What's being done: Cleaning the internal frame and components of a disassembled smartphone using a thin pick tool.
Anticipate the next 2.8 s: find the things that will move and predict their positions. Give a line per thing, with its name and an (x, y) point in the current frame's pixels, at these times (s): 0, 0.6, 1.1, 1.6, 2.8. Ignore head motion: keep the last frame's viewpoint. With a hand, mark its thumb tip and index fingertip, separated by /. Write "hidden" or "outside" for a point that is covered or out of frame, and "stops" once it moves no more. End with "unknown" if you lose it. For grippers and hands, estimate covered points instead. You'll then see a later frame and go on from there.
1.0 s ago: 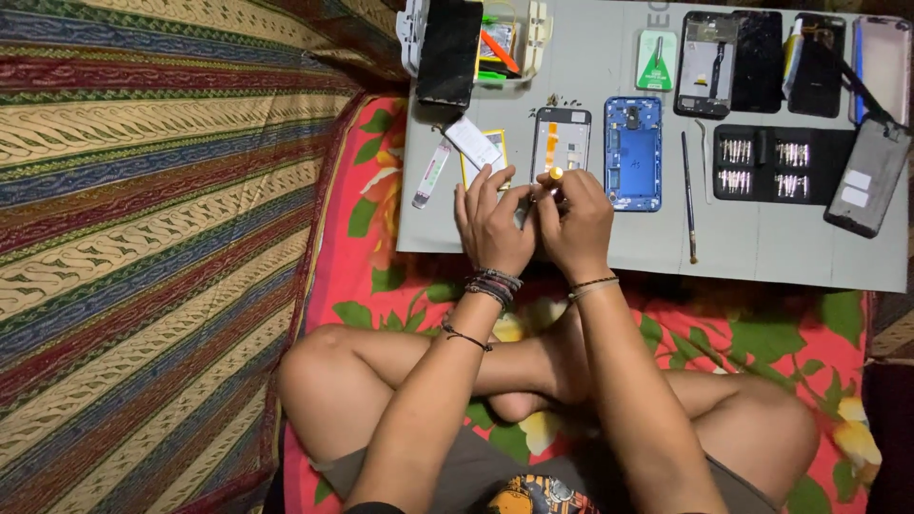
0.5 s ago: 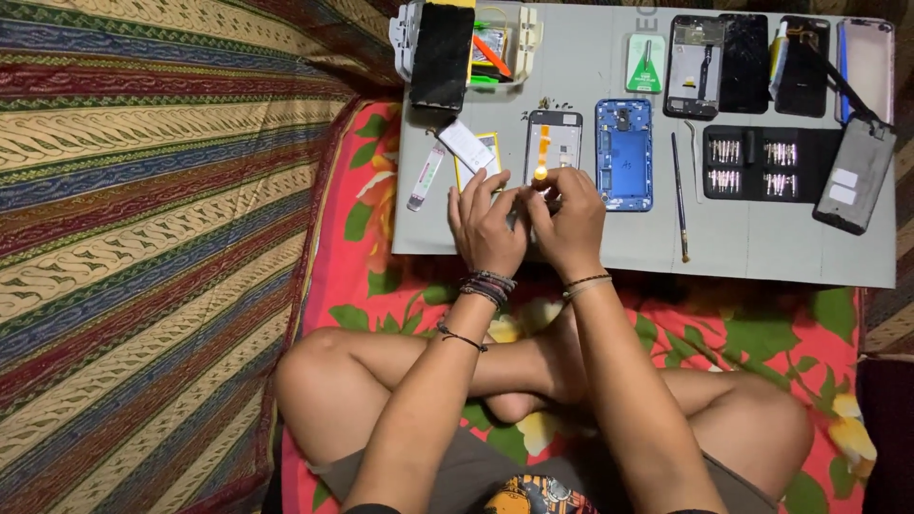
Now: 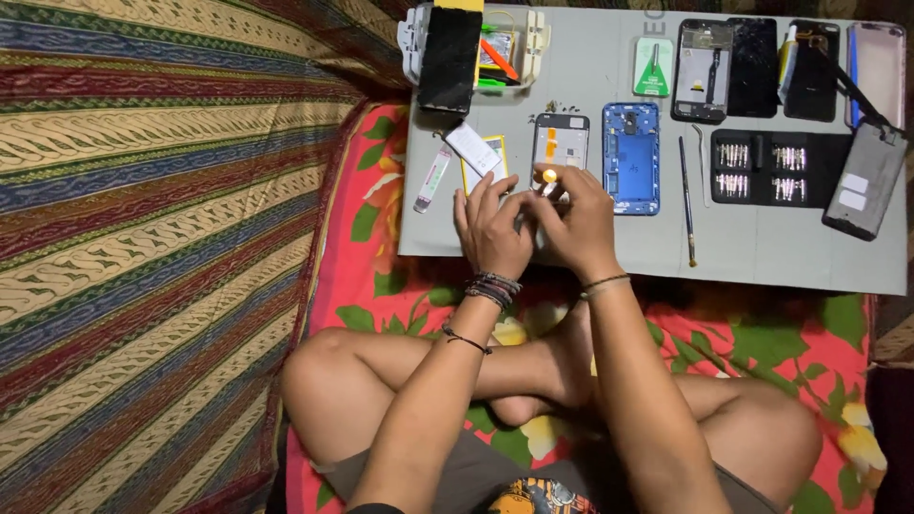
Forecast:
right hand: (529, 190)/(535, 172) (540, 190)/(545, 185) (539, 192)/(546, 174) (535, 187)/(536, 179) (538, 195)/(516, 166)

